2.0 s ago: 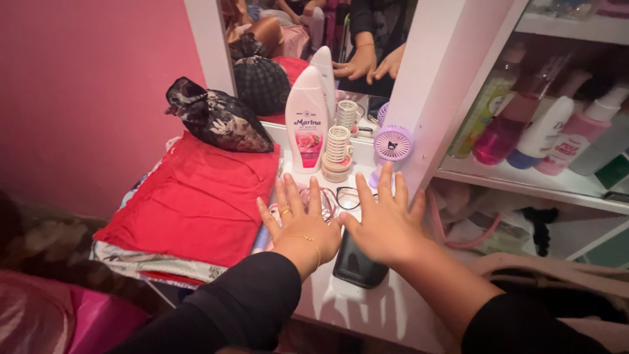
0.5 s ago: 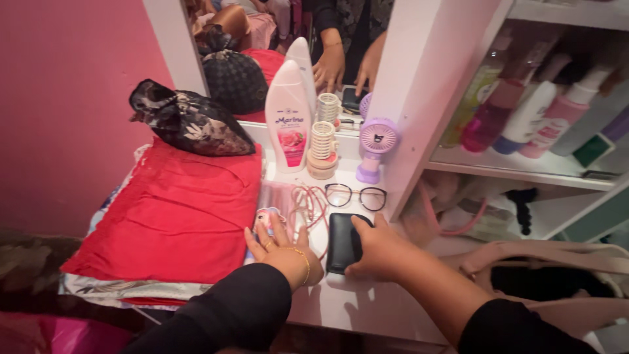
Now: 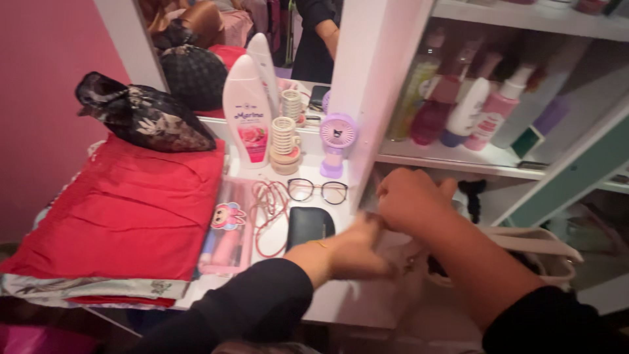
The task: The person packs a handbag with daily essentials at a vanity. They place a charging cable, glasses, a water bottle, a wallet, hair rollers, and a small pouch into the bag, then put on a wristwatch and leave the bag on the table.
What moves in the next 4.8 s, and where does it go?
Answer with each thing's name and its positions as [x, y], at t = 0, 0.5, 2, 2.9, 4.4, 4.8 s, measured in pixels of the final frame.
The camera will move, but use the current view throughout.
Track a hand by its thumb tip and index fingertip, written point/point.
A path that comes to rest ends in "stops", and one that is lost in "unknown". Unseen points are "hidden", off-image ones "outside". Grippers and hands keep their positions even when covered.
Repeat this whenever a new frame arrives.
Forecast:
cream handbag: [482, 280] [485, 293] [244, 217] [257, 203] stops
left hand: [397, 274]/[398, 219] [426, 273]/[439, 233] [242, 168]/[231, 169] [256, 135]/[200, 96] [390, 175]/[364, 130] [417, 167]/[387, 118]
right hand: [385, 212]/[381, 204] [434, 232]/[439, 222] [247, 179]/[251, 187] [280, 166]/[301, 147] [393, 158]/[444, 92] [427, 164]/[492, 101]

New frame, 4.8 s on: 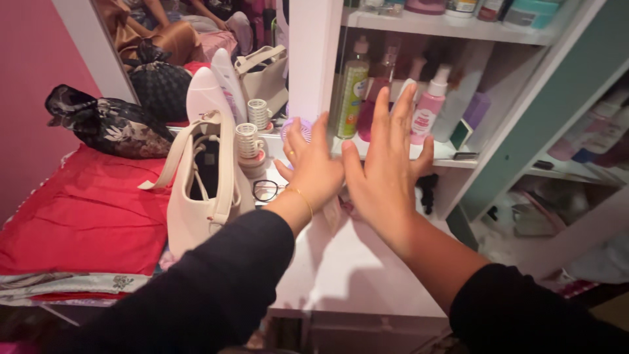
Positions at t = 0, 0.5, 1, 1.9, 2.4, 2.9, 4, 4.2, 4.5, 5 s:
cream handbag: [206, 192] [206, 192] [206, 192] [206, 192] [206, 192] [206, 192] [206, 192] [206, 192] [206, 192] [204, 204]
pink spray bottle: [428, 108] [428, 108] [428, 108] [428, 108] [428, 108] [426, 100] [340, 175] [324, 198] [280, 136] [219, 160]
glass cabinet door: [432, 84] [446, 82] [518, 122] outside [489, 145] stops
left hand: [351, 155]/[323, 113] [358, 150]/[349, 139] [464, 267]/[463, 241] [402, 249]/[384, 220] [392, 206]/[376, 147] [351, 199]/[351, 137] [330, 202]/[323, 196] [322, 223]/[312, 210] [251, 170]/[229, 147] [186, 196]/[171, 184]
right hand: [346, 146]/[389, 89] [363, 169]/[403, 109] [371, 241]/[398, 173] [461, 216]/[542, 190] [416, 134]/[440, 112] [426, 93]/[450, 52] [362, 151]/[371, 136] [338, 170]/[344, 153] [316, 112]/[321, 104] [231, 138]/[246, 126]

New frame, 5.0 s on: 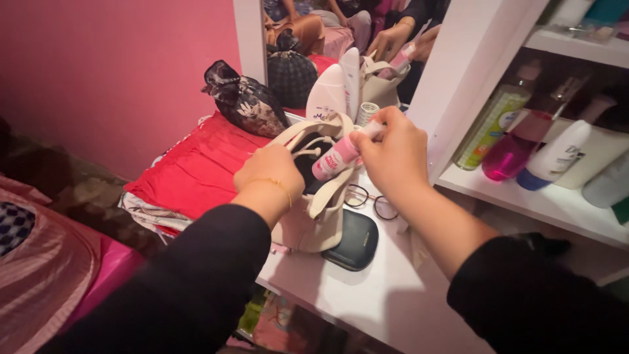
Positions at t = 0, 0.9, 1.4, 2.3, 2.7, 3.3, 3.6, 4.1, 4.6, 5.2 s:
cream handbag: [310, 192] [316, 189] [317, 172] stops
pink spray bottle: [341, 155] [312, 143] [317, 147] [331, 159] stops
pink-faced metal wristwatch: hidden hidden hidden hidden [616, 77] [447, 163] [439, 180] [444, 167] [442, 163] [419, 166]
left hand: [297, 180]/[286, 165] [312, 175]/[303, 163] [366, 124]/[353, 80] [610, 172]/[582, 103] [569, 87]/[588, 86] [449, 176]/[441, 165] [423, 194]/[423, 178] [422, 161]/[425, 150] [418, 141]/[422, 145] [405, 141]/[404, 147]
right hand: [355, 136]/[372, 127] [315, 150]/[313, 132] [384, 103]/[385, 101] outside outside [466, 191]/[466, 177] [455, 203]/[444, 197] [480, 171]/[461, 181] [459, 163]/[448, 164] [443, 169]/[426, 168]

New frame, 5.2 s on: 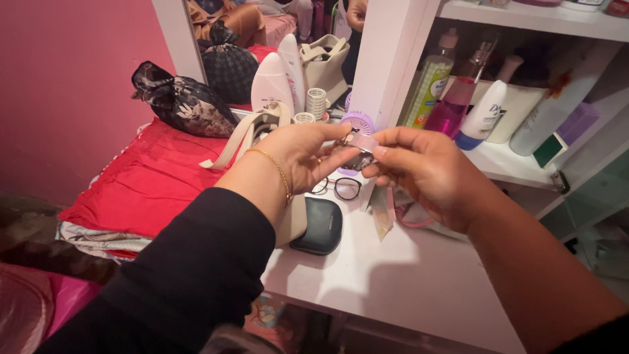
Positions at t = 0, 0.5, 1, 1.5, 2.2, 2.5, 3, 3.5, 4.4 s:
pink-faced metal wristwatch: [361, 149] [367, 172] [377, 188] [376, 194] [379, 194] [387, 185] [393, 183] [385, 169] [375, 192]
left hand: [346, 126]/[346, 132] [375, 140]/[371, 154] [390, 153]/[379, 151] [397, 155]/[384, 156] [384, 171]/[381, 156] [387, 177]/[387, 166] [389, 169]/[385, 154] [378, 163]/[371, 144] [396, 158]/[402, 170]
right hand: [381, 149]/[367, 150] [389, 148]/[373, 152] [390, 159]/[386, 174] [389, 166]/[381, 178] [388, 176]/[380, 184] [404, 160]/[395, 170] [409, 160]/[402, 172] [410, 137]/[399, 148] [381, 180]/[382, 167]

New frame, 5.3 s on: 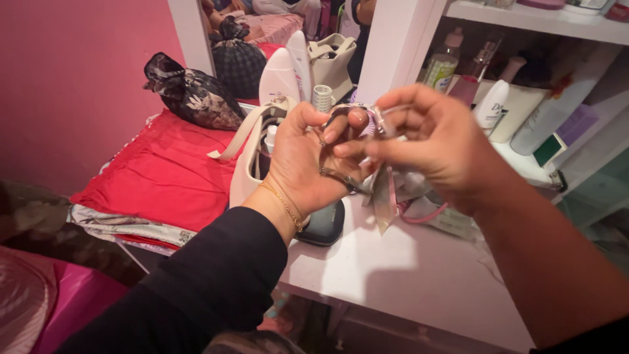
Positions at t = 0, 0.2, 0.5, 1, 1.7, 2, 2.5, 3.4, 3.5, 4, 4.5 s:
pink-faced metal wristwatch: [356, 138] [375, 120] [378, 117] [416, 123] [392, 113] [384, 79] [368, 105] [333, 113] [332, 113] [326, 116] [322, 118]
left hand: [319, 116]/[321, 138] [314, 113]/[314, 135] [314, 103]/[313, 123] [400, 130]/[415, 161] [403, 123]/[405, 126] [395, 110]/[392, 100] [428, 124]/[404, 47] [373, 111]/[374, 110] [366, 112]/[368, 111] [373, 113]/[372, 111] [358, 131]/[358, 127]
right hand: [376, 147]/[376, 111] [395, 126]/[397, 87] [406, 133]/[408, 103] [461, 98]/[437, 96] [396, 83]/[401, 96] [392, 99]/[405, 95] [383, 118]/[396, 111] [344, 136]/[352, 140] [337, 141]/[344, 146] [314, 157]/[327, 159] [306, 137]/[317, 144]

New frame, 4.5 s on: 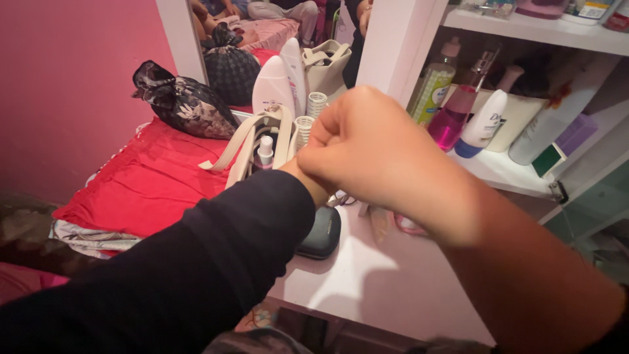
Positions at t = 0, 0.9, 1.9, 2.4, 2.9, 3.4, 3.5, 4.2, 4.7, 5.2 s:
pink-faced metal wristwatch: [318, 129] [312, 134] [310, 130] [310, 108] [343, 97] [319, 103] [314, 101] [311, 110] [319, 103] [294, 158]
left hand: [355, 142]/[355, 138] [374, 125]/[378, 125] [368, 136]/[369, 136] [366, 121]/[369, 114] [453, 75]/[453, 82] [394, 63]/[403, 66] [381, 64]/[393, 63] [375, 65]/[382, 62] [403, 102]/[422, 98] [376, 174]/[399, 158]
right hand: [304, 155]/[315, 162] [316, 196]/[326, 197] [324, 159]/[339, 146] [346, 150]/[355, 138] [347, 155]/[326, 131] [353, 140]/[336, 139] [362, 143]/[339, 140] [323, 151]/[304, 140] [360, 116]/[276, 81] [311, 178]/[271, 193]

